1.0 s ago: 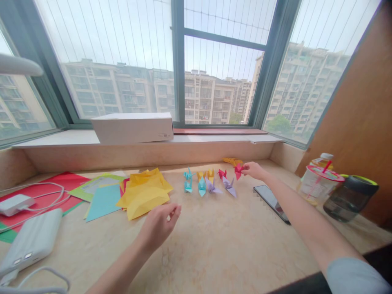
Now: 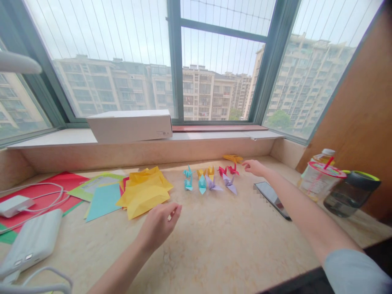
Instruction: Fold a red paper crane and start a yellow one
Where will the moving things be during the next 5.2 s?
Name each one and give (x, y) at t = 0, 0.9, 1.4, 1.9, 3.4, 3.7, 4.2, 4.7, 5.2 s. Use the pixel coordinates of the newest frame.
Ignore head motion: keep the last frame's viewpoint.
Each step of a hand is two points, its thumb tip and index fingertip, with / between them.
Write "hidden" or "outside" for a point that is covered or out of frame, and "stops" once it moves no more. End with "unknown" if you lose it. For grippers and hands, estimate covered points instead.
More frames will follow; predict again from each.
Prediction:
left hand: (181, 208)/(177, 219) (174, 203)/(171, 215) stops
right hand: (242, 169)/(242, 167) (238, 181)/(235, 177) (235, 181)/(235, 177) (240, 179)/(233, 176) (217, 180)/(211, 177) (217, 178)/(213, 179) (220, 179)/(216, 180) stops

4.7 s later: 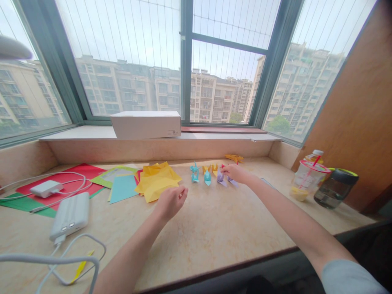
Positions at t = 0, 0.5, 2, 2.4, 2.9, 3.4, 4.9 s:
right hand: (224, 173)/(220, 174) (225, 172)/(220, 172) (223, 174)/(221, 174) (224, 172)/(221, 170) (245, 161)/(245, 159) (233, 164)/(233, 162) (239, 166)/(238, 165)

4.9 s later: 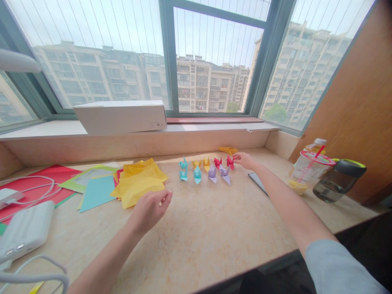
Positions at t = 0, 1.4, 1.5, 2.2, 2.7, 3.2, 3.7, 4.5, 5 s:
yellow paper sheet: (140, 189) (140, 189) (140, 189) (140, 185) (138, 182) (146, 172) (172, 187) (183, 189) (185, 187)
left hand: (171, 195)/(167, 205) (168, 193)/(164, 202) (163, 191)/(161, 197) (155, 196)/(150, 196) (153, 190)/(151, 194) (139, 177)/(139, 180) (152, 182)/(153, 190) (169, 185)/(164, 181) (166, 186)/(165, 183)
right hand: (232, 160)/(232, 158) (239, 150)/(237, 144) (237, 148)/(234, 142) (190, 199)/(182, 199) (189, 201)/(181, 202) (187, 202)/(179, 202) (195, 186)/(190, 179) (199, 181)/(195, 180) (201, 181)/(199, 175)

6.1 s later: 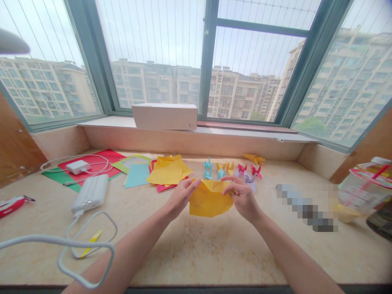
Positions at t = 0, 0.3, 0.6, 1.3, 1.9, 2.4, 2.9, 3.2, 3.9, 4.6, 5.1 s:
yellow paper sheet: (210, 198) (208, 196) (207, 196) (209, 191) (212, 189) (220, 191) (211, 210) (207, 197) (211, 201) (211, 201) (215, 205)
left hand: (202, 182)/(205, 186) (203, 184)/(206, 182) (204, 182)/(205, 183) (203, 180)/(200, 176) (204, 182)/(205, 179) (199, 184)/(205, 183) (214, 200)/(214, 203) (211, 189)/(208, 189) (210, 187)/(212, 195) (208, 194)/(210, 199) (211, 198)/(214, 204)
right hand: (228, 193)/(223, 197) (228, 192)/(224, 196) (226, 196)/(219, 199) (227, 185)/(222, 180) (223, 186)/(220, 181) (230, 186)/(232, 185) (222, 187)/(216, 180) (216, 193)/(211, 182) (218, 197)/(208, 199) (212, 152)/(209, 152) unknown

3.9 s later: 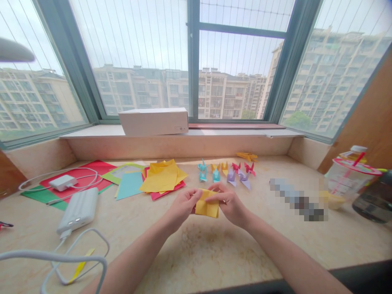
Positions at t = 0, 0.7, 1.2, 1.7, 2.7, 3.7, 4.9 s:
yellow paper sheet: (208, 204) (207, 205) (212, 208) (210, 206) (201, 193) (207, 204) (205, 190)
left hand: (205, 191)/(208, 198) (203, 198)/(206, 203) (207, 202)/(211, 207) (205, 199)/(209, 205) (195, 188)/(199, 190) (208, 202)/(206, 204) (204, 191)/(204, 195)
right hand: (214, 200)/(204, 203) (205, 154)/(202, 155) unknown

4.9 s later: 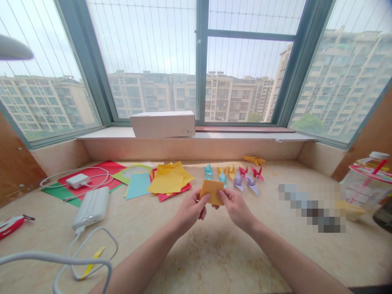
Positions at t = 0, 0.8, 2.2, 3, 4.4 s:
yellow paper sheet: (212, 193) (217, 216) (214, 200) (209, 190) (217, 196)
left hand: (212, 194)/(211, 198) (218, 208)/(211, 220) (212, 196)/(208, 211) (208, 189)/(204, 206) (208, 193)/(210, 184)

